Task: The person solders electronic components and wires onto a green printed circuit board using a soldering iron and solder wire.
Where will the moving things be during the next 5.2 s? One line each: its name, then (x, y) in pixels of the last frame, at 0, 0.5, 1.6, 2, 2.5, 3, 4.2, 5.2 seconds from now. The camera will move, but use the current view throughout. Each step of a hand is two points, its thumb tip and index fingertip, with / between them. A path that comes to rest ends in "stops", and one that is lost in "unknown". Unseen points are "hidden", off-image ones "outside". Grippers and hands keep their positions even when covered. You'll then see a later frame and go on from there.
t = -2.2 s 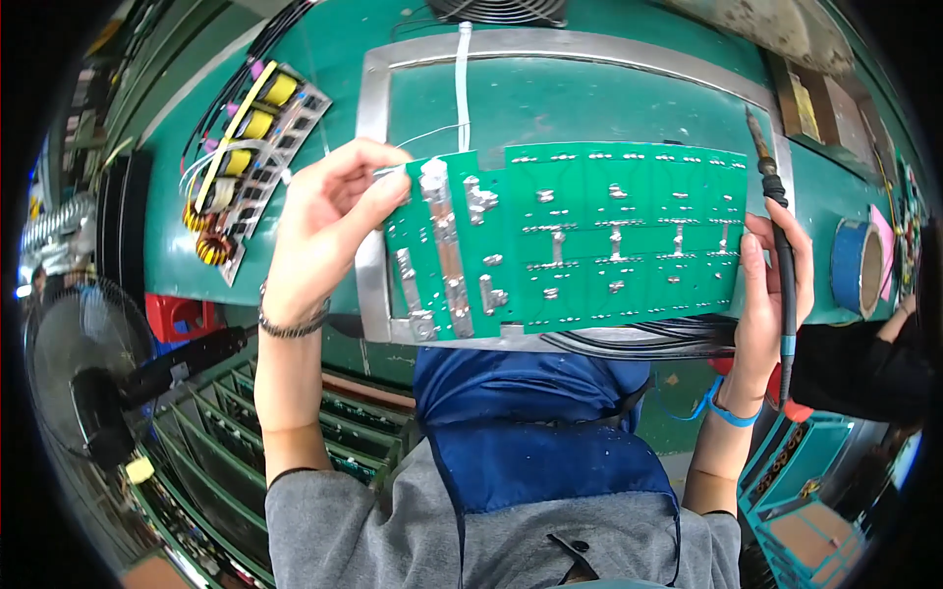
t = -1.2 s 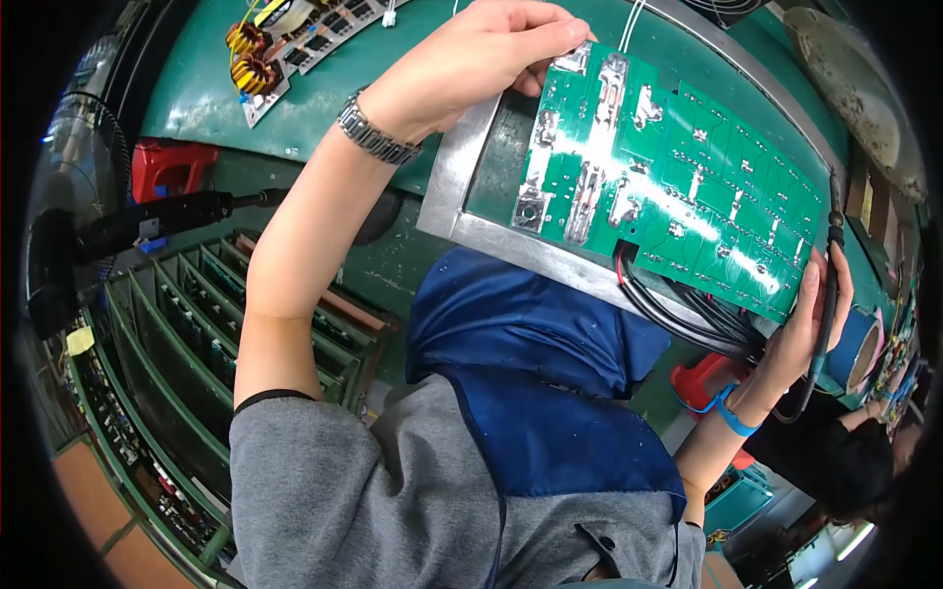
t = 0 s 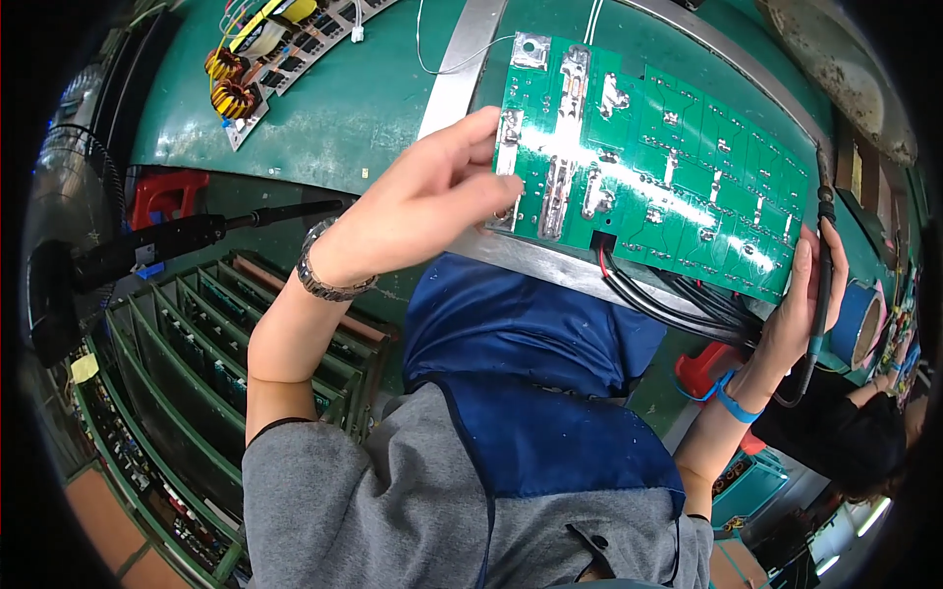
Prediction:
green circuit board with cables: (659, 169) (658, 169) (657, 187) (648, 187) (664, 179) (693, 188) stops
black soldering iron: (825, 262) hidden (808, 330) (806, 340) (819, 340) (789, 415) (667, 380) (841, 406)
thin solder wire: (442, 71) (442, 71) (442, 71) (442, 71) (442, 71) (442, 71) (513, 217) (444, 111)
left hand: (512, 186)/(538, 118) (514, 196)/(528, 136) (523, 148)/(558, 95) (489, 191)/(523, 115) (519, 206)/(538, 130) (494, 74)/(507, 23) (466, 217)/(486, 192) (429, 125)/(434, 100)

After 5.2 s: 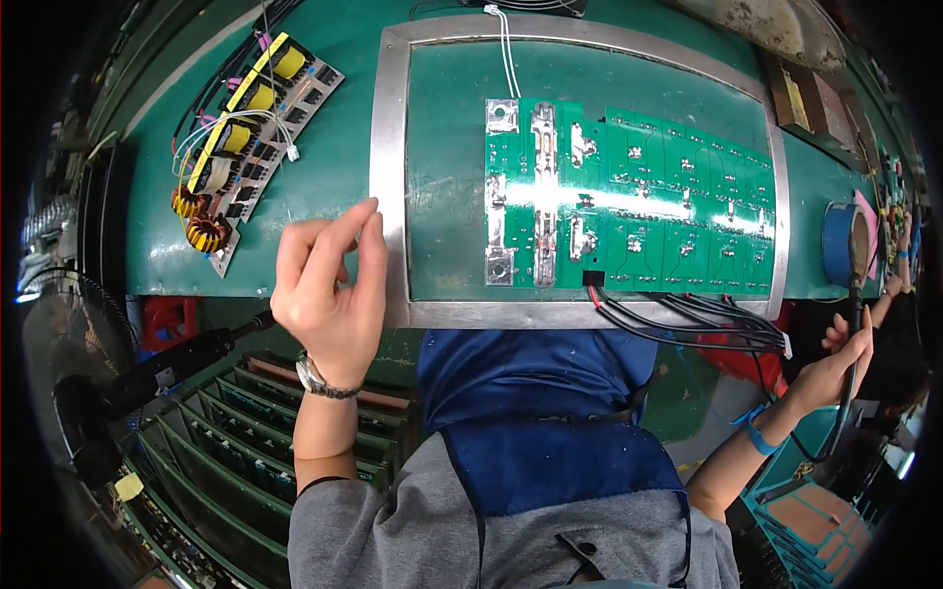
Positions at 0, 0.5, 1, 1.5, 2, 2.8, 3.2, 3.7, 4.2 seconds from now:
green circuit board with cables: (631, 199) (631, 199) (634, 201) (631, 211) (645, 187) (661, 245) (661, 275) (661, 257) (650, 260)
black soldering iron: (855, 336) (856, 302) (816, 263) (808, 232) (830, 254) (818, 316) (822, 313) stops
thin solder wire: (386, 203) (462, 136) (373, 163) (373, 163) (373, 163) (373, 163) hidden hidden hidden
left hand: (375, 225)/(370, 204) (435, 167)/(437, 130) (513, 193)/(516, 136) (514, 227)/(512, 148) (497, 212)/(482, 135) (736, 289)/(756, 216) (812, 296)/(769, 301) (803, 273)/(717, 273) (836, 260)/(751, 271)
right hand: (867, 335)/(865, 309) (862, 317)/(862, 302) (806, 250)/(812, 223) (778, 223)/(794, 192) (794, 242)/(827, 216) (809, 323)/(825, 287) (812, 324)/(825, 281) stops

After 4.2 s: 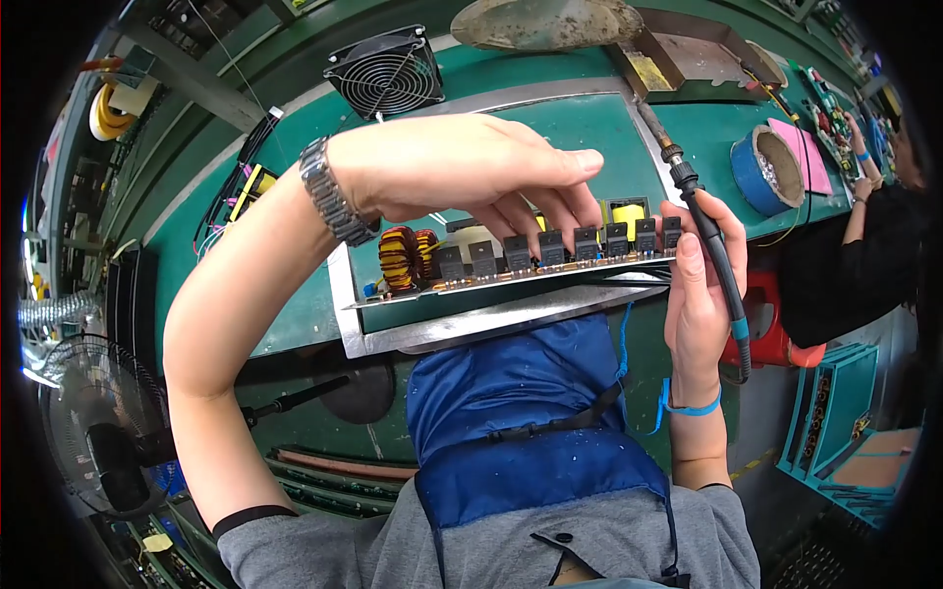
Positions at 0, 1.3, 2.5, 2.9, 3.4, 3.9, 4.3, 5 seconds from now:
green circuit board with cables: (519, 256) (436, 186) (557, 227) (558, 239) (565, 227) stops
black soldering iron: (701, 221) (732, 248) (750, 235) (744, 253) (746, 221) (745, 224) (751, 217) (744, 215)
left hand: (601, 163)/(575, 223) (217, 181)/(213, 143) (733, 309)/(752, 273) (479, 179)/(486, 123) (422, 200)/(480, 132) (446, 137)/(469, 155) (459, 125)/(457, 178) (494, 136)/(488, 176)
right hand: (689, 239)/(696, 196) (710, 226)/(726, 191) (738, 271)/(744, 237) (740, 272)/(750, 247) (746, 226)/(750, 205) (743, 230)/(749, 207) (748, 231)/(757, 209) (747, 238)/(751, 213)

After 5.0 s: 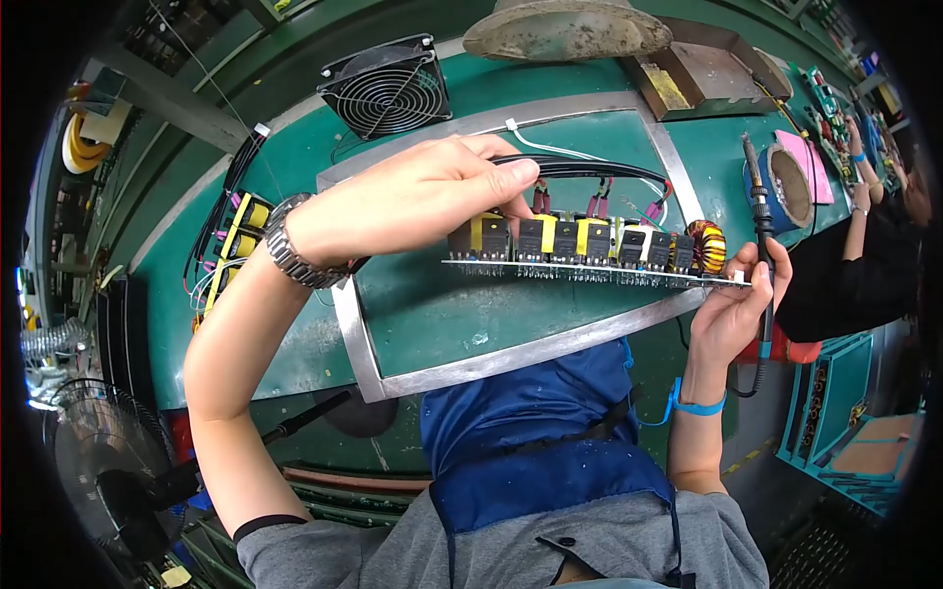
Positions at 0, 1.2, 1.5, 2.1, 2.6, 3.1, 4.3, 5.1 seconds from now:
green circuit board with cables: (582, 250) (260, 190) (243, 41) (342, 26) (399, 1) stops
green circuit board with cables: (236, 250) (236, 250) (236, 250) (236, 250) (236, 250) (236, 250) (478, 325) (556, 302)
black soldering iron: (763, 243) (721, 252) (708, 257) (707, 255) (710, 252) (705, 247) (703, 261) (704, 260)
thin solder wire: hidden hidden (298, 157) (298, 157) (298, 157) (298, 157) (298, 157) (275, 138)
left hand: (533, 183)/(517, 217) (256, 198)/(299, 176) (208, 39)/(229, 27) (299, 8)/(299, 9) (242, 92)/(222, 100) (197, 360)/(205, 331) (354, 281)/(411, 233) (316, 150)/(318, 131)
right hand: (765, 267)/(770, 241) (739, 284)/(719, 242) (720, 286)/(707, 249) (721, 306)/(706, 276) (724, 297)/(709, 266) (719, 276)/(707, 244) (703, 276)/(698, 248) (704, 286)/(697, 256)

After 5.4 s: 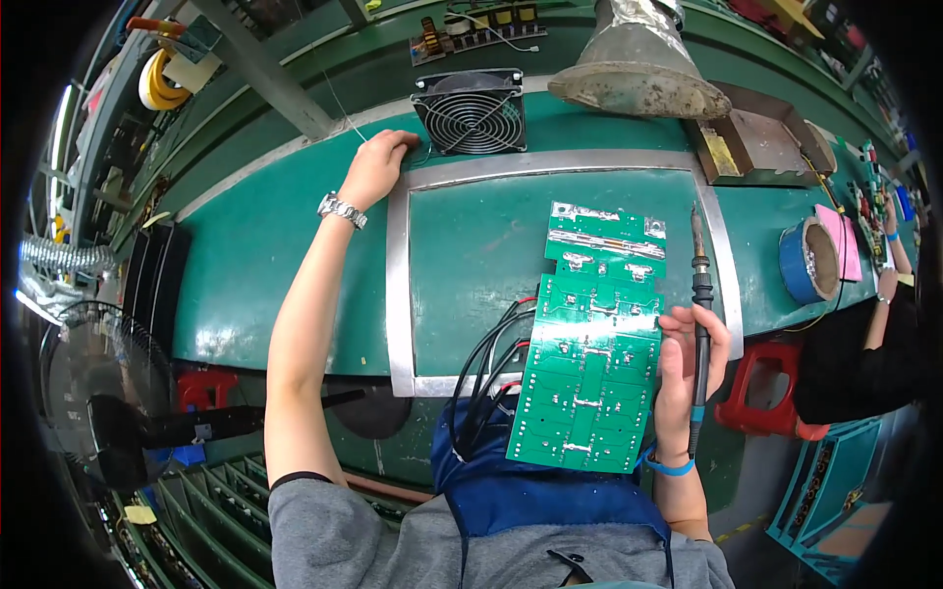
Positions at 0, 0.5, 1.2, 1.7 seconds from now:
green circuit board with cables: (592, 339) (574, 319) (561, 322) (561, 322)
black soldering iron: (703, 324) (669, 268) (776, 190) (773, 208)
thin solder wire: (361, 135) (380, 190) (378, 149) (392, 169)
left hand: (405, 148)/(414, 142) (383, 180)/(375, 176) (382, 164)/(377, 168) (369, 230)/(377, 217)
right hand: (671, 341)/(699, 306) (638, 291)/(655, 259) (777, 174)/(765, 169) (761, 199)/(758, 182)

